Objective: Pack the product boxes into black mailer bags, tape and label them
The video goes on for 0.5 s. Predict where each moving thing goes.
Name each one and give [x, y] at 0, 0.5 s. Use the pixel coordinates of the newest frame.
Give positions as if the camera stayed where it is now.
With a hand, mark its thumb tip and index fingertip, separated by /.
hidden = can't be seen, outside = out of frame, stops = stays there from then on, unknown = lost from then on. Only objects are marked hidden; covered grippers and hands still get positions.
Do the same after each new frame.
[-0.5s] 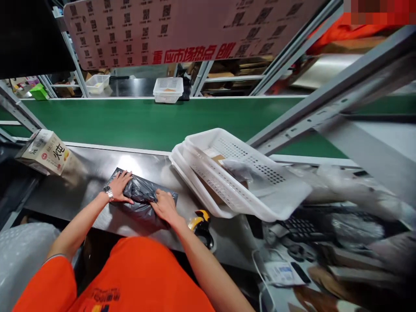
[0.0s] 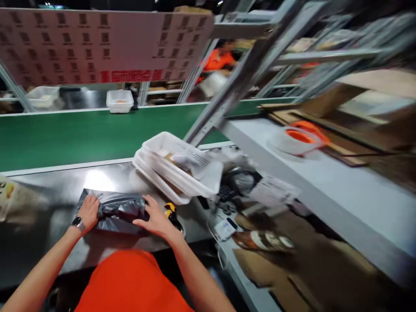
right hand: [135, 219]/[139, 202] [114, 210]/[121, 199]

